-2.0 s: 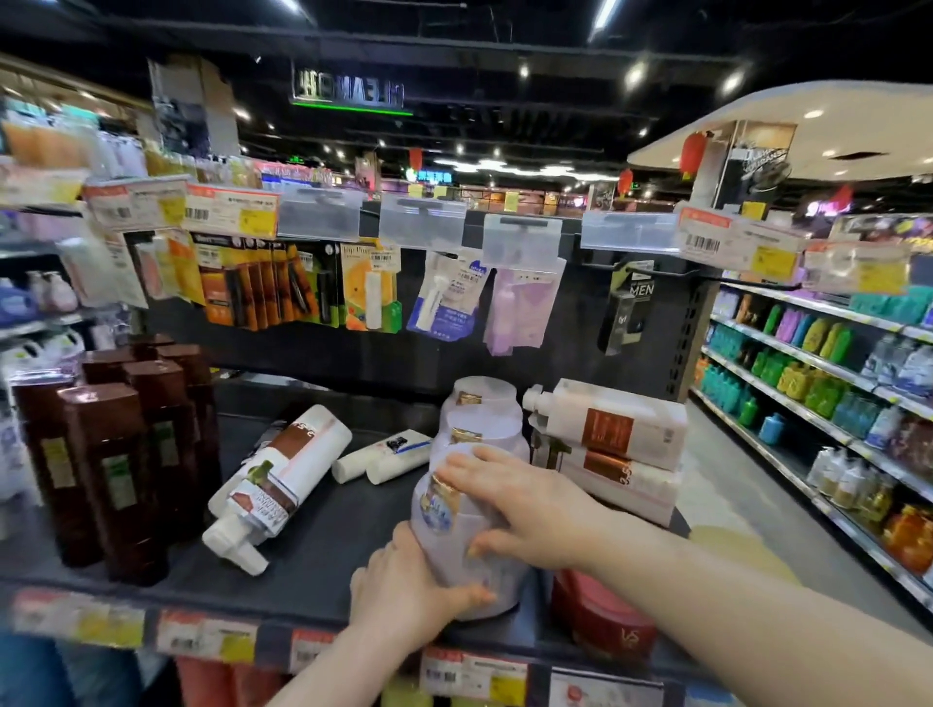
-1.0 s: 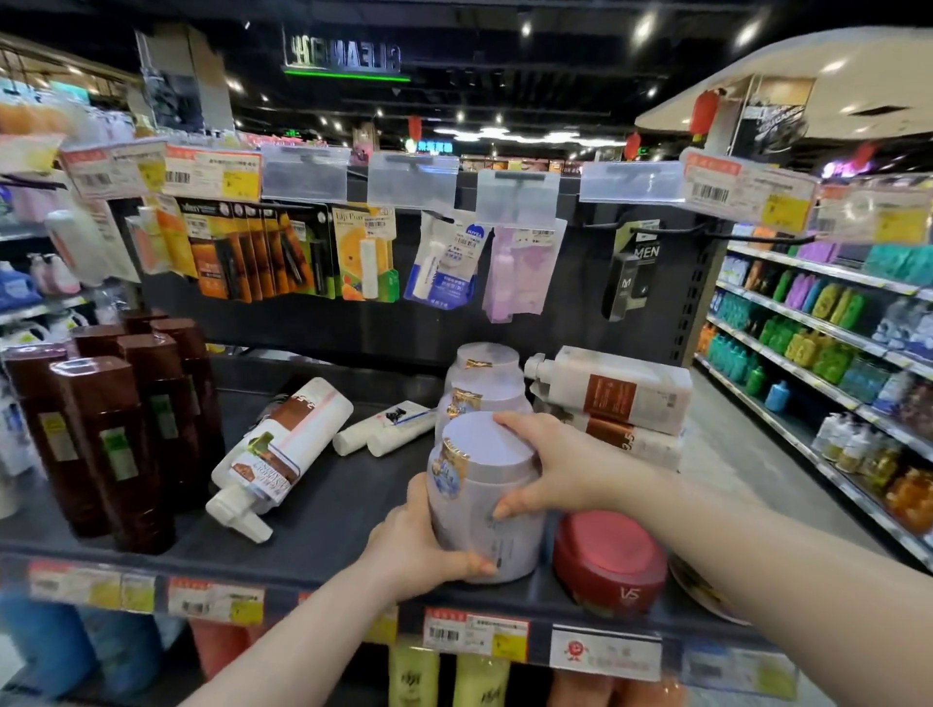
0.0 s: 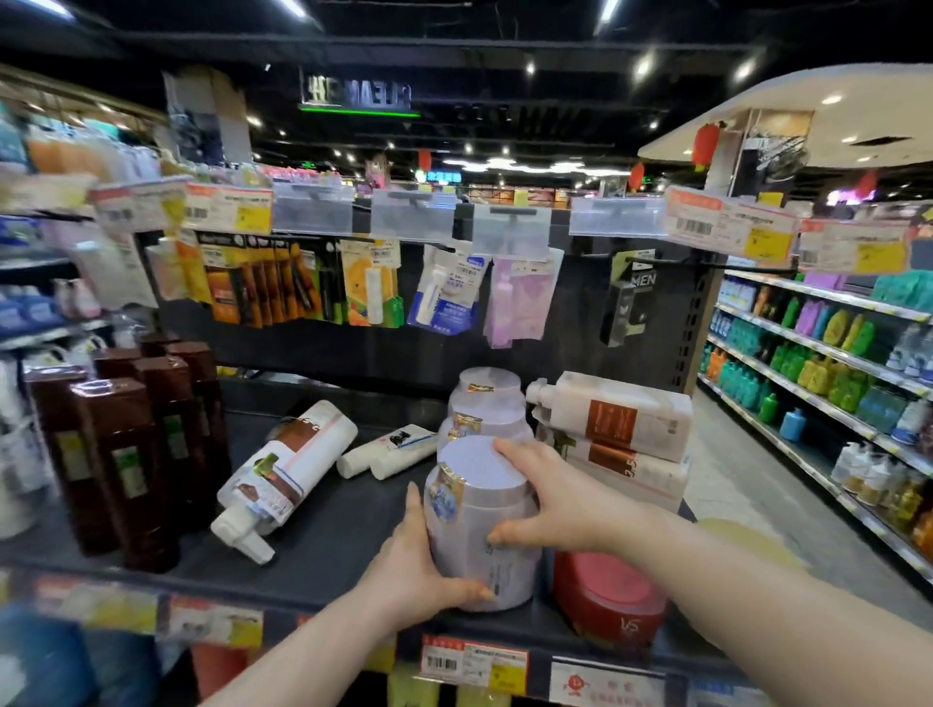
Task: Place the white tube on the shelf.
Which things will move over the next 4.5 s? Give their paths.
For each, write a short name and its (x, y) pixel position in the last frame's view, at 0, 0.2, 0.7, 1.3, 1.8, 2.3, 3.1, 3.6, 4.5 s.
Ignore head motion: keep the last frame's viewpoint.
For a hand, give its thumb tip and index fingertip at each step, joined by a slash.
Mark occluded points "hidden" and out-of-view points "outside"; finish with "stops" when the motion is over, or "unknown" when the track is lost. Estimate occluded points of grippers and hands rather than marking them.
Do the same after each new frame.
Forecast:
white pump bottle with brown band: (287, 469) (287, 469) (256, 475) (258, 462) (296, 474) (355, 466) (390, 463) (382, 458) (382, 458)
white tube with woman's portrait: (379, 450) (379, 450) (379, 450) (379, 450) hidden hidden hidden (379, 442) (331, 464)
left hand: (493, 590)/(412, 471) (476, 569)/(405, 471) (216, 529)/(216, 508) (223, 509)/(218, 482) (318, 478)/(289, 403) (363, 487)/(338, 409) (365, 422)/(383, 424) (372, 446)/(361, 437) (297, 470)/(311, 450)
right hand: (484, 534)/(491, 429) (449, 506)/(443, 410) (306, 508)/(261, 437) (283, 496)/(243, 449) (283, 438)/(309, 380) (399, 444)/(372, 357) (401, 447)/(384, 394) (342, 308)/(352, 309) (277, 351)/(279, 336)

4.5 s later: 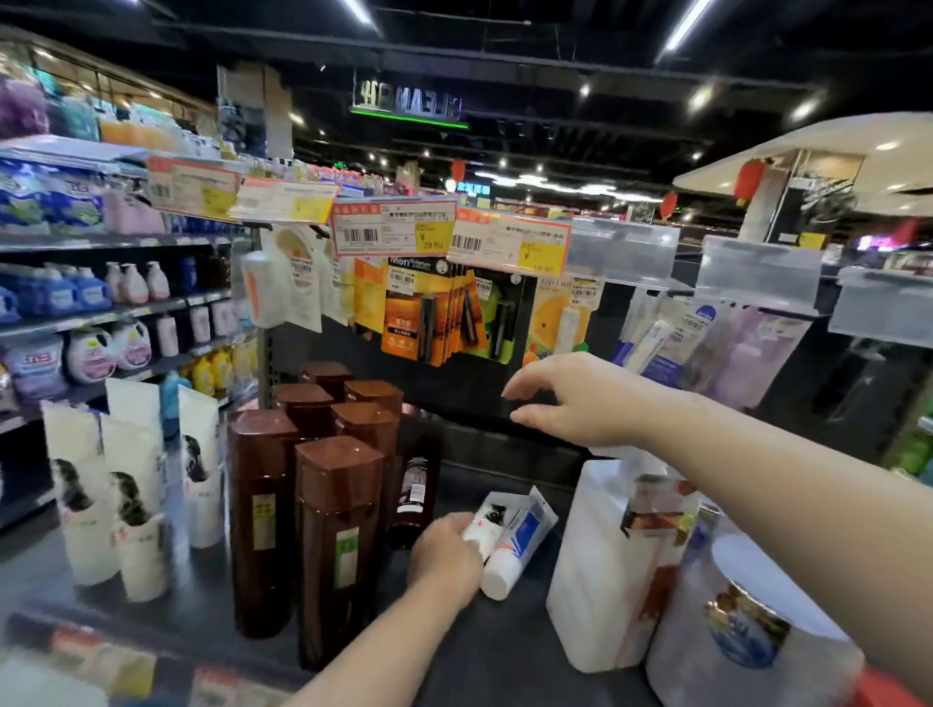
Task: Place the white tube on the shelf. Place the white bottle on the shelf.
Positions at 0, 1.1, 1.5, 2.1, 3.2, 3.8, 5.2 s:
white tube with woman's portrait: (488, 525) (488, 555) (502, 603) outside hidden outside (176, 330)
white tube with woman's portrait: (518, 544) (535, 557) (565, 621) outside hidden outside (264, 404)
left hand: (465, 535)/(470, 508) (497, 600)/(503, 561) outside/(474, 568) unknown
right hand: (506, 409)/(491, 385) (501, 589)/(507, 556) (534, 666)/(568, 612) unknown

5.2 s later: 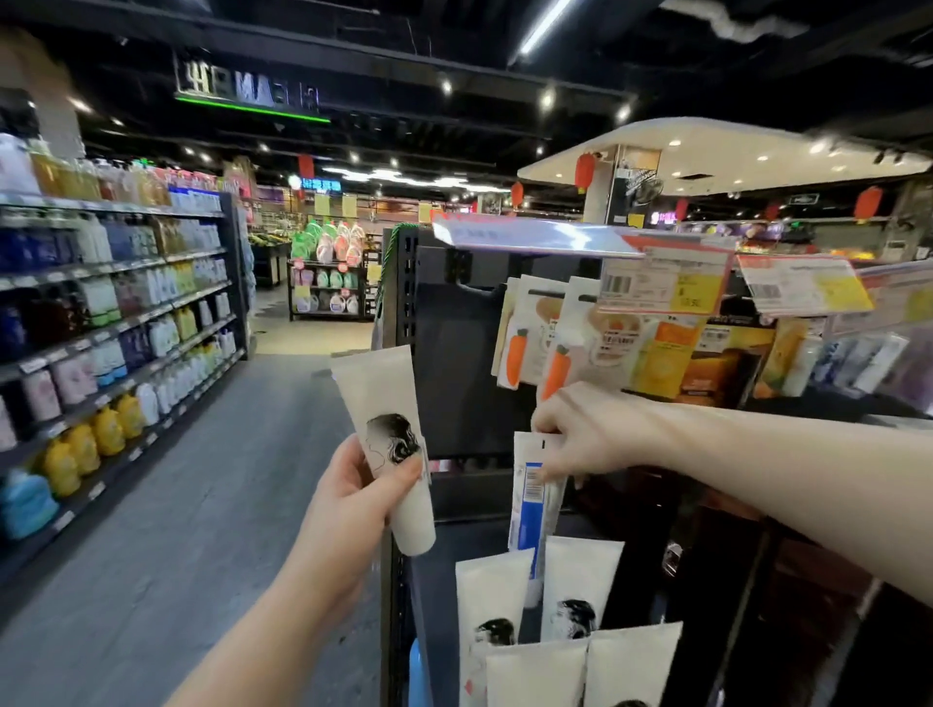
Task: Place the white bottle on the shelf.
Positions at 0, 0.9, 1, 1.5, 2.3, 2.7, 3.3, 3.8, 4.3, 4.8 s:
white tube with woman's portrait: (391, 449) (399, 472) (401, 474) (406, 481) (426, 497) (472, 516) (474, 520) (472, 518) stops
white tube with woman's portrait: (535, 513) (542, 545) (547, 539) (550, 521) (553, 514) stops
left hand: (419, 461)/(411, 435) (431, 482)/(428, 459) (433, 484)/(429, 463) (437, 494)/(435, 470) (450, 513)/(441, 483) (465, 525)/(458, 499) (465, 491)/(468, 485) (482, 496)/(486, 488) (481, 501)/(482, 497) (476, 475)/(473, 455)
right hand: (526, 470)/(551, 455) (548, 527)/(525, 494) (556, 517)/(532, 495) (532, 493)/(540, 486) (466, 464)/(453, 403) (464, 475)/(457, 473) (481, 493)/(467, 473) (556, 504)/(565, 498) (556, 514)/(564, 503) (534, 484)/(521, 457)

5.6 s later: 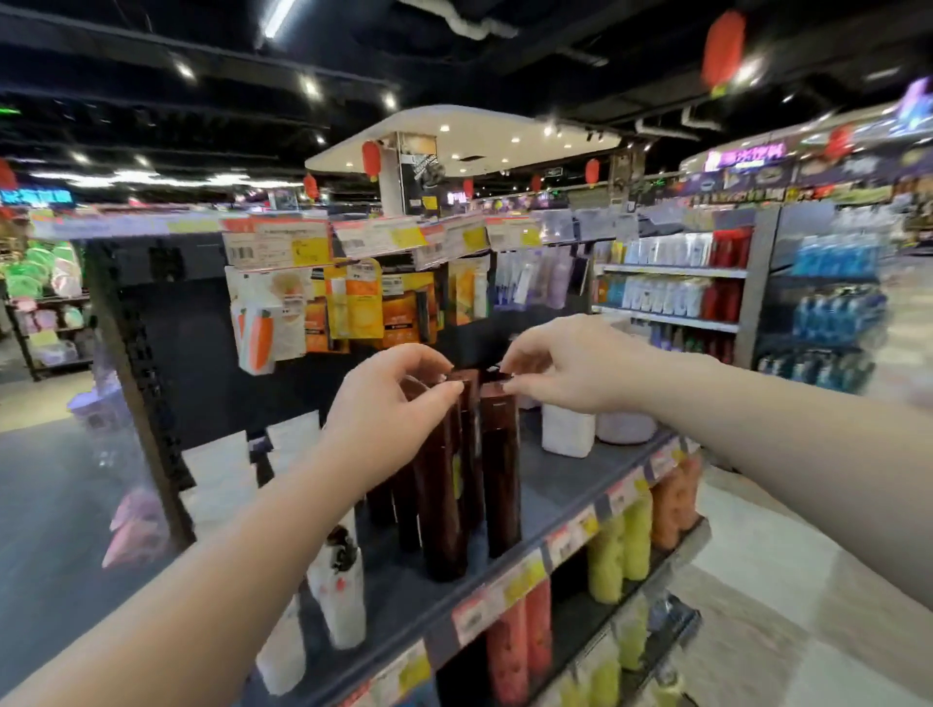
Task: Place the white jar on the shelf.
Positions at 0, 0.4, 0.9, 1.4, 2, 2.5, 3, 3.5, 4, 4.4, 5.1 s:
white pump bottle with brown band: (569, 427) (569, 427) (569, 427) (577, 395) (538, 400) (505, 394) (499, 391) (502, 391) (499, 379) stops
white pump bottle with brown band: hidden (601, 334) (601, 334) (601, 334) (601, 334) (601, 334) (601, 334) (601, 334) (601, 334) (603, 334) (640, 329)
left hand: (461, 377)/(461, 370) (686, 426)/(683, 416) (668, 417)/(620, 380) (620, 375)/(538, 346) (562, 392)/(517, 342) (528, 386)/(478, 353) (515, 386)/(467, 355) (512, 384)/(480, 378) (622, 307)/(625, 306) (610, 308)/(606, 305) (634, 305)/(576, 306)
right hand: (497, 382)/(496, 377) (756, 416)/(737, 409) (750, 404)/(727, 395) (647, 351)/(629, 337) (574, 377)/(539, 346) (526, 375)/(498, 353) (518, 374)/(495, 356) (522, 372)/(495, 349) (608, 317)/(597, 316) (594, 339)/(571, 314) (648, 320)/(626, 302)

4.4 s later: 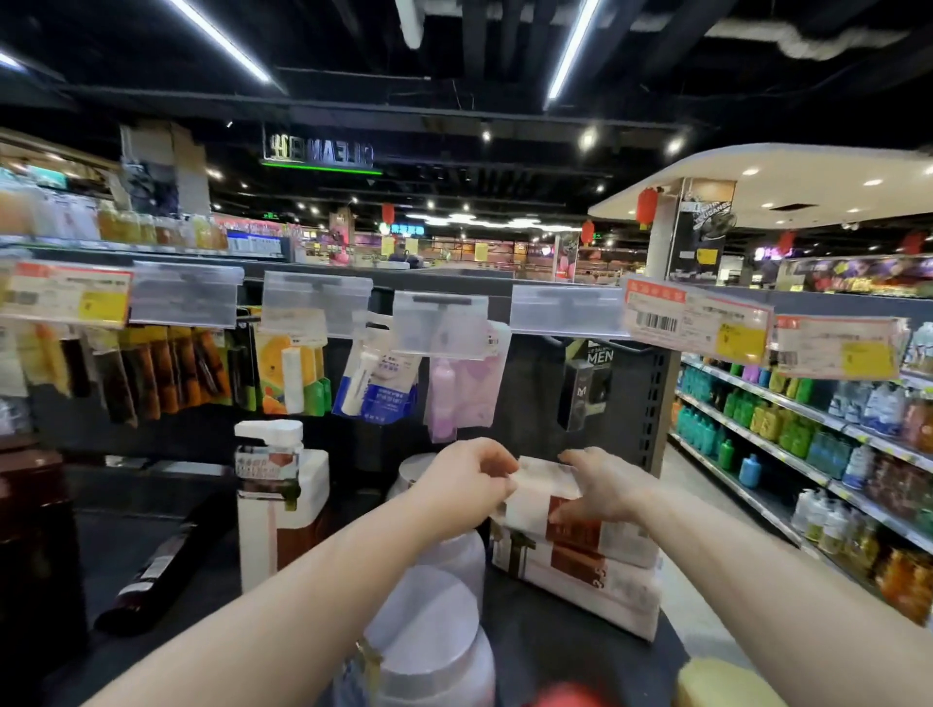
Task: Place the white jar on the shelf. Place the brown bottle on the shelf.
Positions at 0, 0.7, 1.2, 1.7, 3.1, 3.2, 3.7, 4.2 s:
white pump bottle with brown band: (577, 513) (616, 545) (577, 548) (275, 555) (238, 591) (241, 585) (246, 579) (245, 571)
left hand: (516, 475)/(521, 465) (555, 489)/(473, 445) (563, 486)/(513, 452) (143, 459)/(259, 461) (251, 583)/(236, 523) (252, 577)/(239, 515) (253, 580)/(234, 517) (191, 564)/(186, 532)
right hand: (548, 516)/(559, 451) (589, 538)/(601, 474) (567, 537)/(544, 482) (220, 526)/(241, 504) (250, 593)/(254, 547) (258, 586)/(255, 545) (247, 584)/(255, 541) (243, 557)/(287, 493)

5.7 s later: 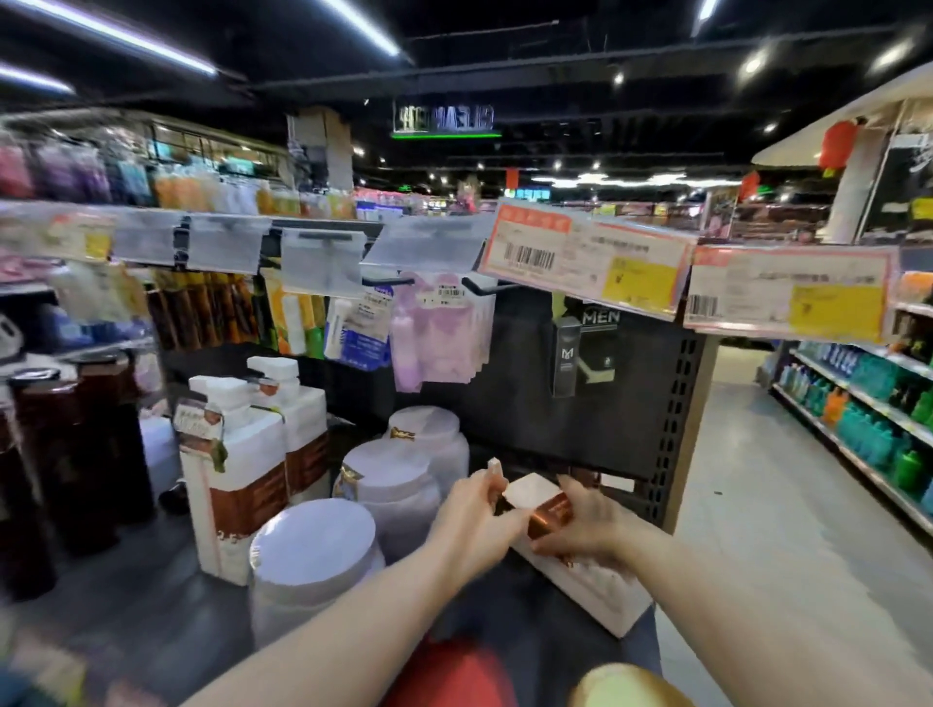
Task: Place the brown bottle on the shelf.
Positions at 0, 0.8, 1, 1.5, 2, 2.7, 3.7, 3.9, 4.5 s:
white jar with blue and gold sticker: (313, 571) (313, 571) (313, 571) (313, 571) (313, 571) (313, 571) (313, 571) (313, 571) (315, 609)
white pump bottle with brown band: (569, 547) (571, 513) (531, 519) (164, 505) (113, 531) (196, 537) (152, 537) stops
left hand: (524, 507)/(509, 494) (549, 482)/(554, 469) (507, 471)/(511, 467) (76, 466)/(171, 430) (94, 537)/(125, 459) (144, 607)/(181, 514) (100, 549)/(56, 455) (129, 594)/(115, 479) (313, 634)/(318, 505)
right hand: (525, 544)/(556, 477) (550, 496)/(555, 450) (507, 510)/(510, 463) (106, 478)/(195, 425) (77, 555)/(148, 469) (120, 630)/(234, 528) (114, 587)/(127, 527) (266, 533)/(243, 509) (291, 615)/(355, 510)

